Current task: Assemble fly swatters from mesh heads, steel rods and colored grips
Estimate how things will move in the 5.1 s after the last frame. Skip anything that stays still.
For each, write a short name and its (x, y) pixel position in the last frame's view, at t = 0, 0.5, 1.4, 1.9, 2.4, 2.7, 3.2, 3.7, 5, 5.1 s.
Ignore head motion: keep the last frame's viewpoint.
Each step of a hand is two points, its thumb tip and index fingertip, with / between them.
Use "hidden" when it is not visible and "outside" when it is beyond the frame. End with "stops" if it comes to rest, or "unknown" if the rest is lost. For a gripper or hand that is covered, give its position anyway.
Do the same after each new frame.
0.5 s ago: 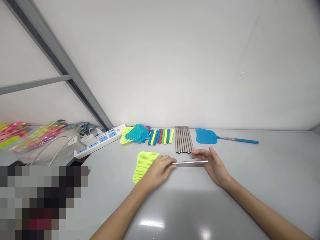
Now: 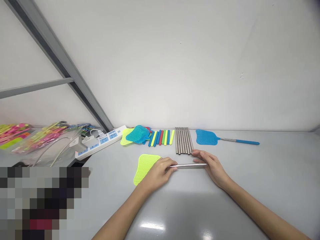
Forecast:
steel rod: (191, 141) (192, 140) (195, 140) (195, 141) (194, 147) (196, 153) (200, 160) (201, 166) (204, 166) (204, 164)
right hand: (202, 152)/(195, 154) (203, 152)/(197, 150) (207, 152)/(209, 143) (205, 155)/(206, 149) (207, 154)/(200, 156) (205, 155)/(197, 157) (205, 154)/(198, 157) (203, 156)/(198, 160) (202, 162)/(201, 155) (202, 161)/(201, 156)

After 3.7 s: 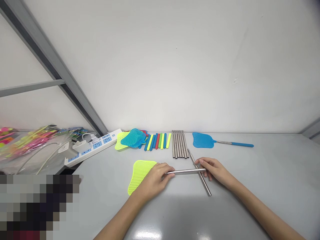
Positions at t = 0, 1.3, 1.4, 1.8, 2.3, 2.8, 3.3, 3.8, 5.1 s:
steel rod: (186, 171) (187, 166) (187, 165) (188, 167) (189, 168) (189, 168) (188, 165) (189, 167) (186, 173)
steel rod: (198, 171) (201, 170) (201, 169) (194, 156) (188, 146) (187, 145) stops
neon green grip: (169, 140) (169, 140) (169, 140) (169, 140) (169, 140) (169, 140) (169, 140) (167, 142) (166, 154)
left hand: (174, 173)/(177, 174) (171, 171)/(175, 168) (171, 171)/(175, 168) (173, 172)/(176, 169) (173, 173)/(177, 170) (173, 173)/(177, 171) (171, 172)/(175, 167) (171, 173)/(175, 168) (169, 174)/(171, 176)
right hand: (200, 160)/(195, 164) (199, 166)/(198, 159) (199, 165)/(198, 160) (193, 154)/(193, 151) (187, 143)/(187, 142) (188, 142)/(187, 142) (180, 137)/(181, 138) (165, 134)/(167, 128) (165, 136)/(165, 138)

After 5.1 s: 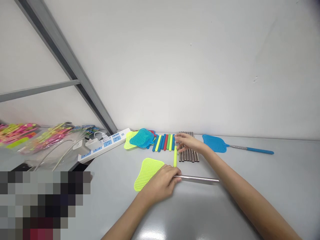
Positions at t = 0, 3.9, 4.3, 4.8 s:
neon green mesh swatter head: (147, 173) (153, 177) (148, 174) (147, 173)
steel rod: (197, 179) (203, 191) (197, 182) (194, 176)
neon green grip: (175, 156) hidden (246, 177) (240, 181)
left hand: (179, 178)/(181, 180) (189, 187)/(191, 189) (184, 181)/(185, 182) (180, 175)/(181, 177)

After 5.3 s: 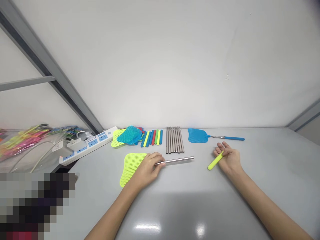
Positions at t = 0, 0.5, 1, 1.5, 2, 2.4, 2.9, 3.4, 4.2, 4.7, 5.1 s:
neon green mesh swatter head: (133, 169) (138, 166) (142, 161) (141, 161) (139, 164) (142, 165) stops
steel rod: (175, 161) (179, 162) (182, 164) (181, 161) (180, 165) (183, 165) stops
neon green grip: (215, 161) (217, 154) (205, 165) (218, 171) (215, 167) stops
left hand: (164, 163)/(166, 164) (167, 165)/(171, 164) (169, 162)/(173, 165) (170, 160)/(172, 163) (169, 166)/(172, 166) (171, 154)/(171, 142) (166, 153)/(173, 145) (167, 153)/(172, 145) (172, 152)/(173, 144) (183, 152)/(184, 147) (175, 156)/(182, 145)
right hand: (223, 154)/(225, 144) (218, 147)/(228, 135) (203, 148)/(200, 148) (205, 147)/(202, 147) (208, 151)/(204, 144) (209, 149)/(206, 144) stops

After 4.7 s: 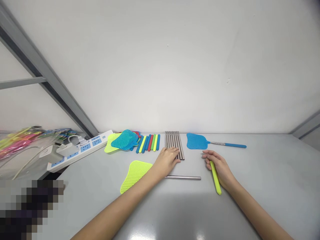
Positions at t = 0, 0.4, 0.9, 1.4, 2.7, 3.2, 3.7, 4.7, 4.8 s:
steel rod: (180, 177) (180, 177) (184, 186) stops
neon green grip: (216, 178) (216, 178) (216, 178) (215, 177) (212, 174) stops
left hand: (181, 161)/(182, 154) (173, 164)/(181, 152) (173, 162)/(181, 152) (180, 162)/(181, 151) (181, 164)/(182, 151) (178, 161)/(184, 153) (179, 161)/(183, 152) (182, 162)/(184, 150) (180, 157)/(185, 152)
right hand: (208, 155)/(205, 152) (207, 155)/(205, 152) (208, 157)/(205, 152) (214, 165)/(206, 152) (213, 165)/(209, 152) (213, 165)/(209, 152) (212, 164)/(209, 152) (213, 166)/(208, 152) (213, 167)/(208, 151)

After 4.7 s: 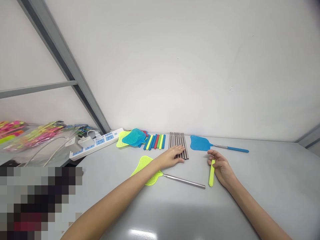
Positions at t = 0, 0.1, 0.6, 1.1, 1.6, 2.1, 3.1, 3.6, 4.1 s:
neon green mesh swatter head: (146, 171) (146, 171) (144, 170) (142, 172) (140, 166) (136, 164) (136, 164) (136, 166) (138, 167)
steel rod: (185, 181) (185, 181) (185, 181) (185, 184) (182, 173) (181, 162) (181, 161) (182, 165) (183, 166)
neon green grip: (212, 173) (211, 173) (220, 154) (223, 161) (213, 159) (205, 165) (207, 166) stops
left hand: (185, 160)/(188, 150) (184, 155)/(188, 151) (173, 175)/(174, 180) (172, 178)/(166, 176) (168, 171)/(167, 172) (163, 165)/(168, 161) (163, 164)/(169, 160) (165, 167)/(170, 164) (166, 168)/(171, 165)
right hand: (214, 166)/(210, 152) (214, 166)/(210, 152) (222, 148)/(218, 144) (223, 148)/(217, 146) (215, 152)/(210, 148) (204, 160)/(197, 157) (205, 162)/(200, 164) (207, 160)/(202, 165) (210, 157)/(205, 160)

